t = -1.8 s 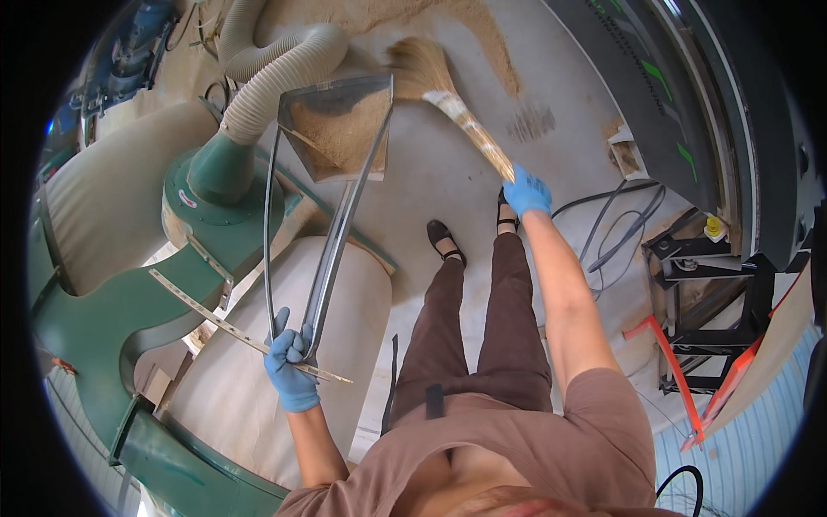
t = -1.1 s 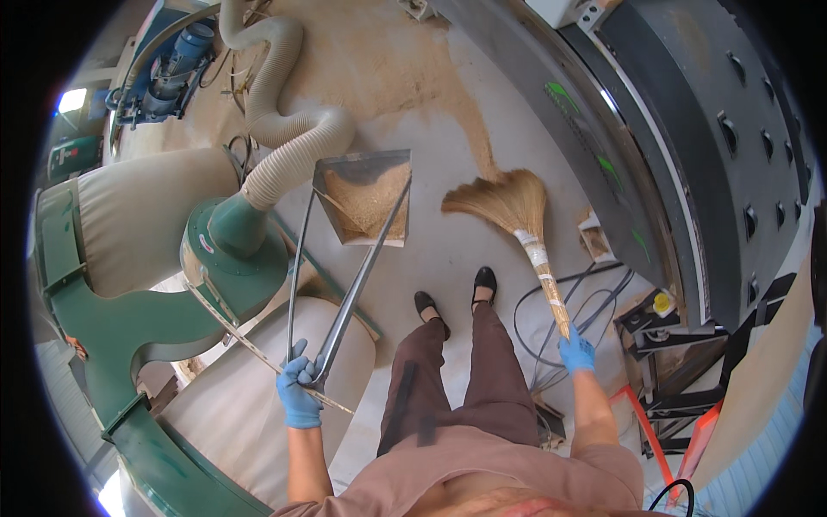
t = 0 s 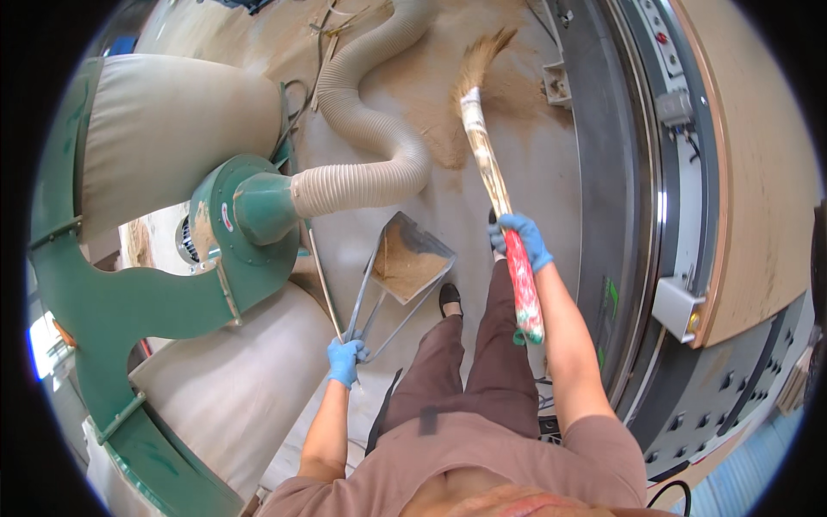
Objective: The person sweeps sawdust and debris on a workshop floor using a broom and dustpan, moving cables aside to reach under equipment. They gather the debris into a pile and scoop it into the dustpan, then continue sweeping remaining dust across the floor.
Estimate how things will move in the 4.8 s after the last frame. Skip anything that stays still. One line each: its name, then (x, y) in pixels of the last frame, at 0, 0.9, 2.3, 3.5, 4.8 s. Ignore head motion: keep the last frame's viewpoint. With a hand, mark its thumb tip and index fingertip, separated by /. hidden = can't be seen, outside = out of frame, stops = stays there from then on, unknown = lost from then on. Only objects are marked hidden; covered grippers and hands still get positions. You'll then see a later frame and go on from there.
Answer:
straw broom with red-wrapped handle: (488, 171) (504, 130) (507, 171) (491, 9) outside
long-handled metal dustpan: (408, 265) (418, 249) stops
long thin perforated strip: (331, 310) (341, 275) (303, 295) (302, 129) (306, 12)
left hand: (360, 342)/(359, 334) (357, 287)/(367, 296) (326, 291)/(337, 286) (321, 119)/(342, 129) (322, 3)/(338, 20)
right hand: (501, 215)/(493, 219) (553, 180)/(550, 179) (570, 207)/(571, 209) (548, 38)/(550, 44) outside

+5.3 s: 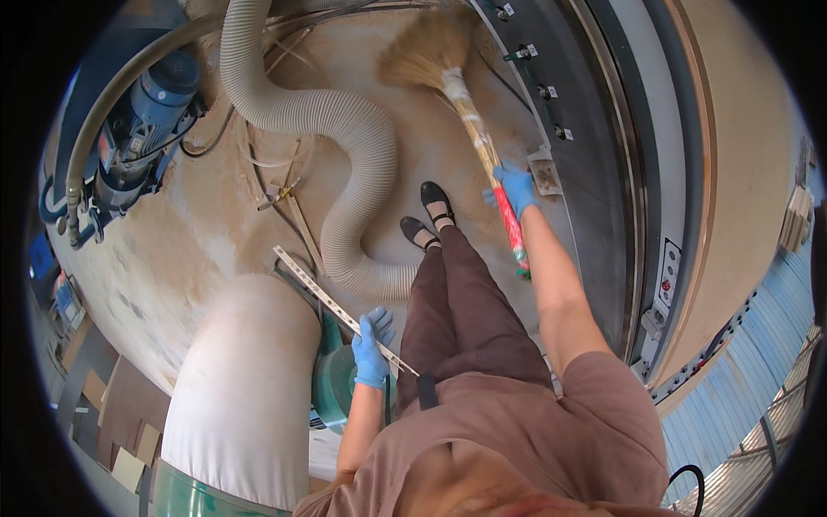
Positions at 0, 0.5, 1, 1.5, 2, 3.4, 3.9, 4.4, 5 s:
straw broom with red-wrapped handle: (474, 129) (486, 208) (420, 127) (484, 206) (445, 147) (506, 253) (514, 226) (500, 287) (507, 201)
long thin perforated strip: (342, 314) (348, 301) (347, 308) (342, 313) (340, 287) (376, 251) (378, 251) (395, 246) (373, 239)
left hand: (363, 317)/(380, 310) (372, 308)/(389, 303) (369, 312)/(385, 305) (362, 315)/(380, 307) (364, 293)/(380, 289) (396, 274)/(398, 275) (400, 269)/(399, 270) (416, 264)/(415, 265) (394, 259)/(395, 262)
right hand: (493, 168)/(496, 159) (502, 252)/(487, 257) (433, 170)/(430, 160) (515, 269)/(519, 256) (494, 209)/(497, 188) (483, 312)/(474, 303) (497, 253)/(486, 250) (481, 340)/(466, 335) (496, 231)/(479, 229)

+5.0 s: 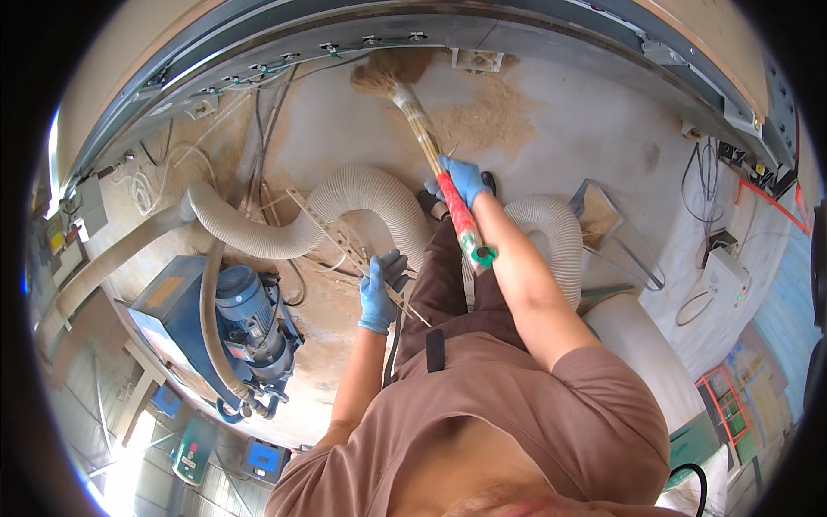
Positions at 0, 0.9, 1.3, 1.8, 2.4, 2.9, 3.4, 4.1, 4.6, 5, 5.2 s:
straw broom with red-wrapped handle: (423, 132) (457, 162) (459, 185) (489, 170) (429, 179) (527, 174) (497, 107) (493, 128) (498, 130) (506, 123) (517, 111)
long-handled metal dustpan: (597, 220) (597, 220) (597, 220) (597, 220) (597, 220) (597, 220) (597, 220) (597, 220) (600, 239) (601, 236) (606, 229)
long thin perforated strip: (355, 258) (360, 254) (365, 244) (361, 252) (354, 261) (362, 246) (482, 324) (648, 326) (634, 280) (632, 274) (627, 270)
left hand: (374, 257)/(395, 253) (379, 250)/(400, 248) (383, 243)/(405, 238) (377, 251)/(400, 245) (370, 257)/(392, 248) (378, 238)/(399, 223) (521, 308)/(520, 292) (655, 319)/(656, 321) (648, 275)/(642, 276) (646, 270)/(644, 274) (645, 266)/(644, 266)
right hand: (442, 157)/(436, 168) (470, 193)/(465, 201) (494, 248)/(487, 244) (511, 217)/(507, 216) (466, 211)/(470, 209) (585, 204)/(583, 199) (604, 101)/(590, 84) (554, 121)/(554, 112) (551, 125)/(547, 120) (565, 121)/(551, 112) (579, 109)/(557, 97)

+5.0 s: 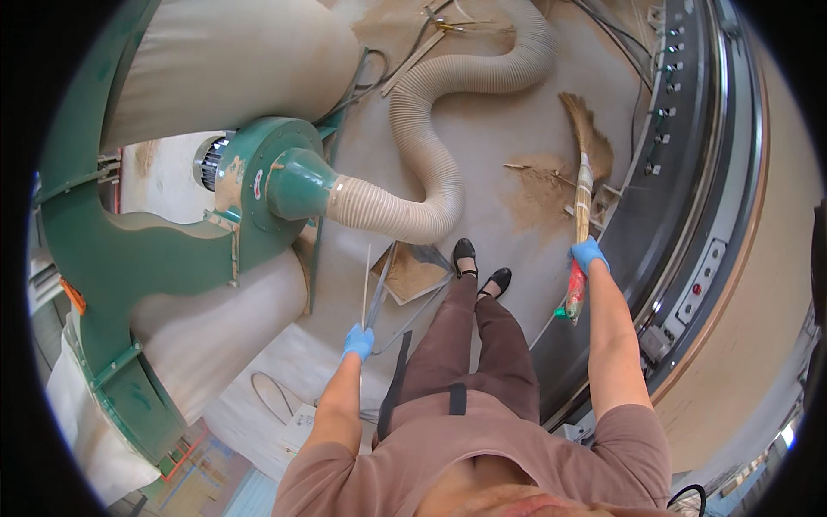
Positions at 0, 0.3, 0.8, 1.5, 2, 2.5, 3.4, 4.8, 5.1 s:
straw broom with red-wrapped handle: (583, 196) (597, 208) (583, 225) (589, 225) (570, 236) (565, 261) (557, 277) (546, 311) (572, 270)
long-handled metal dustpan: (408, 274) (435, 289) (485, 284) (504, 259) (526, 251) (531, 232) (524, 241) (483, 289) (483, 297)
long thin perforated strip: (364, 308) (380, 299) (407, 304) (478, 256) (481, 232) (521, 198) (512, 242) (427, 298) (423, 304)
left hand: (371, 327)/(361, 325) (386, 323)/(380, 324) (420, 321)/(419, 323) (485, 272)/(480, 279) (492, 252)/(490, 259) (527, 222)/(521, 222) (510, 271)/(504, 268) (440, 321)/(437, 311) (438, 329)/(433, 316)
right hand: (572, 251)/(578, 242) (587, 266)/(593, 251) (569, 275)/(571, 266) (580, 280)/(584, 264) (568, 289)/(568, 277) (569, 313)/(564, 304) (539, 326)/(540, 313) (559, 378)/(560, 359) (570, 336)/(574, 317)

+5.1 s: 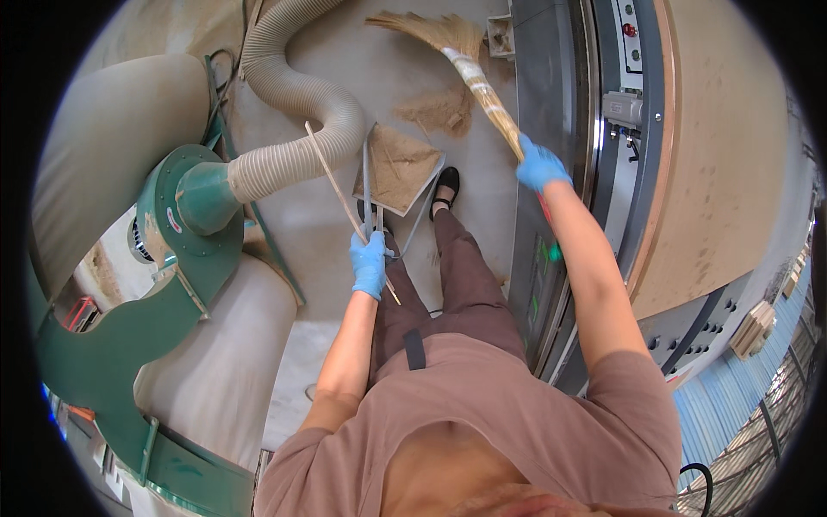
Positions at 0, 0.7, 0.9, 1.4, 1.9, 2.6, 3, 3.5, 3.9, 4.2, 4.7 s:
straw broom with red-wrapped handle: (486, 96) (491, 124) (467, 118) (492, 176) (448, 178) (436, 260) (462, 201) (443, 237) (399, 218) (415, 230) (464, 258)
long-handled metal dustpan: (398, 171) (394, 182) (389, 185) (383, 195) (389, 187) (395, 190) (375, 227) (343, 266) (325, 283) (322, 289) (338, 284)
long thin perforated strip: (351, 217) (346, 213) (347, 212) (343, 204) (344, 197) (337, 233) (324, 262) (300, 305) (283, 327) (280, 334) (285, 307)
left hand: (379, 232)/(372, 224) (369, 227)/(371, 224) (368, 227)/(368, 226) (362, 223)/(362, 222) (362, 213)/(362, 213) (358, 246)/(356, 240) (342, 275)/(342, 268) (318, 316)/(318, 307) (303, 334)/(302, 327) (298, 335)/(298, 330) (303, 318)/(306, 314)
right hand: (529, 163)/(523, 143) (528, 195)/(526, 171) (497, 170)/(497, 154) (538, 252)/(537, 227) (461, 237)/(461, 226) (492, 317)/(474, 291) (511, 273)/(506, 241) (492, 288)/(489, 269) (446, 263)/(446, 249) (453, 262)/(455, 258) (497, 322)/(497, 295)

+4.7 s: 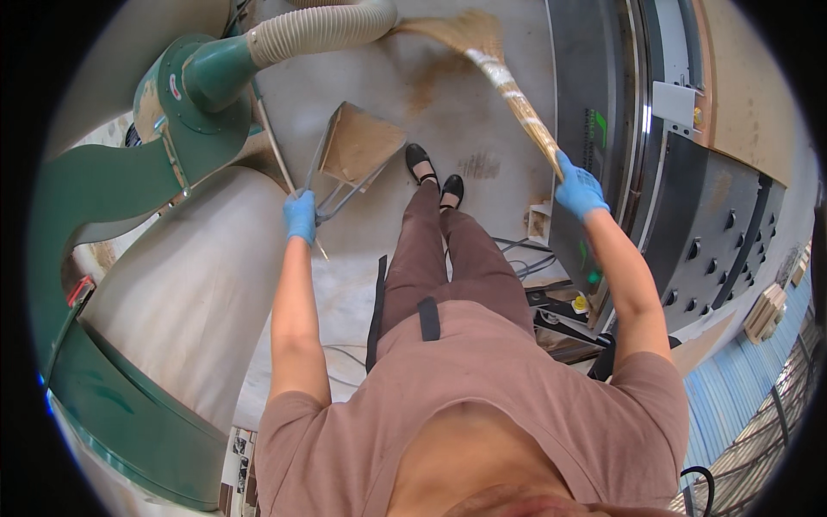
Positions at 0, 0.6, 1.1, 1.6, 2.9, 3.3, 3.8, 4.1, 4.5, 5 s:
straw broom with red-wrapped handle: (519, 103) (418, 174) (461, 161) (440, 154) (413, 247) (365, 275) (305, 310) (283, 323) (262, 335) (192, 369)
long-handled metal dustpan: (359, 149) (357, 139) (361, 142) (357, 175) (360, 341) (338, 391) (289, 412) (277, 414) (260, 406) (216, 395)
long thin perforated strip: (287, 178) (302, 145) (297, 171) (302, 195) (343, 367) (338, 411) (309, 434) (293, 433) (269, 422) (227, 417)
left hand: (309, 193)/(313, 192) (317, 157)/(317, 160) (312, 179)/(314, 178) (316, 204)/(318, 203) (361, 369)/(362, 365) (342, 406)/(344, 403) (308, 429)/(310, 427) (292, 428)/(294, 429) (263, 416)/(265, 418) (225, 412)/(227, 414)
right hand: (566, 184)/(561, 152) (453, 221)/(441, 202) (525, 255)/(514, 216) (463, 216)/(463, 194) (447, 255)/(451, 246) (402, 279)/(405, 272) (328, 313)/(334, 303) (305, 349)/(311, 341) (294, 361)/(298, 353) (195, 380)/(196, 376)

